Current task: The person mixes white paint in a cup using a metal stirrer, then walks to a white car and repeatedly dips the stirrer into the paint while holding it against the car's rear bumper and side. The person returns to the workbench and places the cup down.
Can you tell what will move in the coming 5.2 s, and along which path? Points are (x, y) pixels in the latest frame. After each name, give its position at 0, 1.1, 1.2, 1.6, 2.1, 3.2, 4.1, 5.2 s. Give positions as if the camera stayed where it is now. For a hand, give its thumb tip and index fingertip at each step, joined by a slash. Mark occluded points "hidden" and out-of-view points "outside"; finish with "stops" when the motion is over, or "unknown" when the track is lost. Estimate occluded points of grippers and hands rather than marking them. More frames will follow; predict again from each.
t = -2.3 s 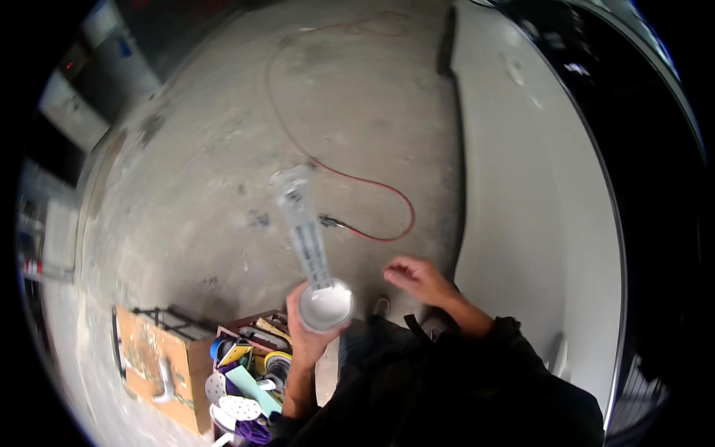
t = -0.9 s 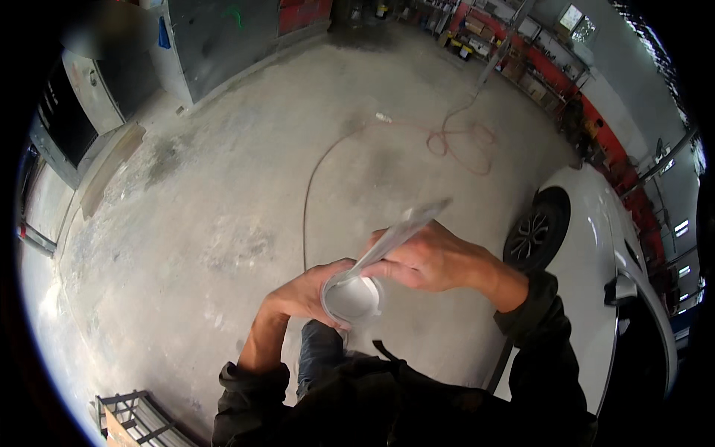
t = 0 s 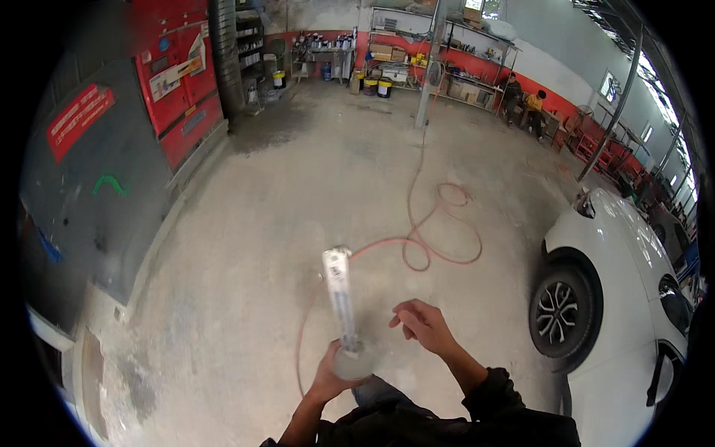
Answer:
clear cup of white paint: (354, 361) (276, 104) (287, 95) (291, 79) (308, 57) (311, 46) (313, 41) (323, 41)
flat metal stirrer: (341, 297) (275, 78) (285, 73) (287, 62) (307, 46) (310, 39) (312, 35) (324, 36)
left hand: (371, 377)/(352, 339) (280, 113)/(270, 104) (292, 103)/(282, 97) (297, 84)/(286, 81) (311, 61)/(305, 60) (314, 49)/(309, 49) (315, 43)/(311, 43) (325, 42)/(322, 43)
right hand: (401, 314)/(396, 315) (364, 213)/(368, 217) (357, 191)/(360, 196) (358, 100)/(359, 103) (351, 120)/(352, 122) (340, 85)/(342, 88) (329, 48)/(330, 49) (335, 46)/(337, 46)

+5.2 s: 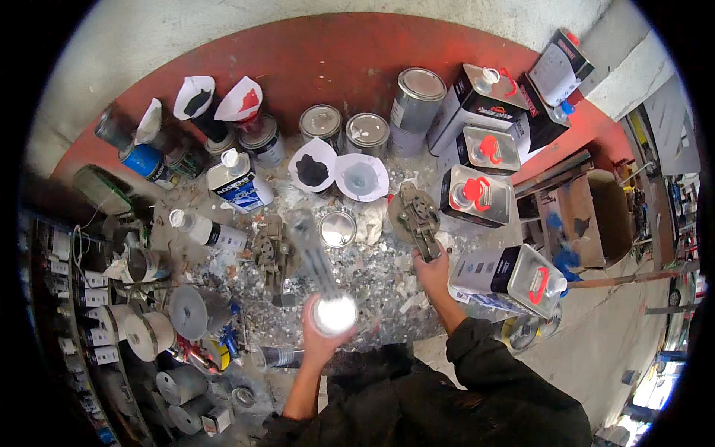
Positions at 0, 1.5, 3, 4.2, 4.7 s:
clear cup of white paint: (334, 314) (396, 267) (401, 253) hidden hidden
flat metal stirrer: (314, 255) (420, 218) (427, 193) hidden hidden
left hand: (357, 331)/(317, 294) (405, 283)/(389, 245) (318, 391)/(289, 375) (211, 416)/(206, 415) (180, 397)/(174, 393)
right hand: (414, 256)/(421, 245) (432, 296)/(437, 285) (358, 346)/(360, 346) (196, 399)/(204, 394) (136, 376)/(139, 371)

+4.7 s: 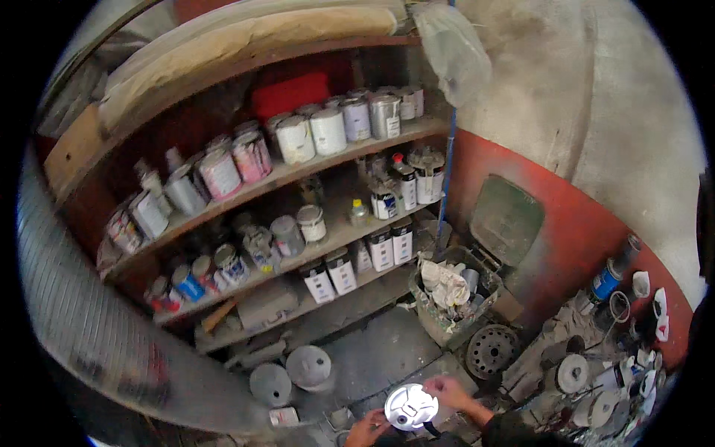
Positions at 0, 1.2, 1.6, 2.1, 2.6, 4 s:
silver paint can with dirty lid: (385, 116) (395, 107) (434, 133) (408, 250) (373, 354) (321, 410)
left hand: (383, 424)/(373, 411) (342, 415)/(337, 412) (340, 403)/(349, 404) (347, 377)/(345, 377) (386, 361)/(353, 340) (340, 412)/(302, 405)
right hand: (424, 390)/(424, 387) (383, 110)/(415, 98) (426, 144)/(453, 118) (408, 275)/(419, 238) (394, 377)/(369, 342) (321, 239)/(334, 207)

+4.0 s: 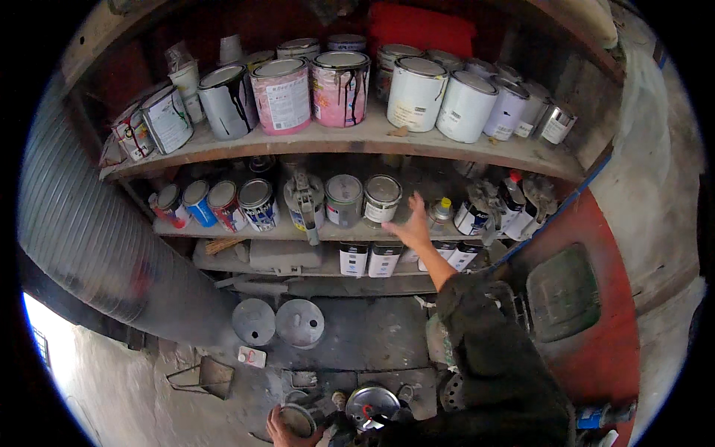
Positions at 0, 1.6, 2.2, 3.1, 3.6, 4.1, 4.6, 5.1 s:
silver paint can with dirty lid: (296, 421) (313, 406) outside hidden hidden hidden hidden hidden
metal paint can with white label: (381, 201) (444, 364) outside hidden hidden hidden hidden hidden
round metal paint can lid: (383, 189) (477, 353) outside hidden hidden hidden hidden hidden
left hand: (314, 429)/(279, 409) (308, 418)/(305, 380) outside unknown
right hand: (384, 225)/(416, 192) (464, 364)/(486, 344) outside unknown

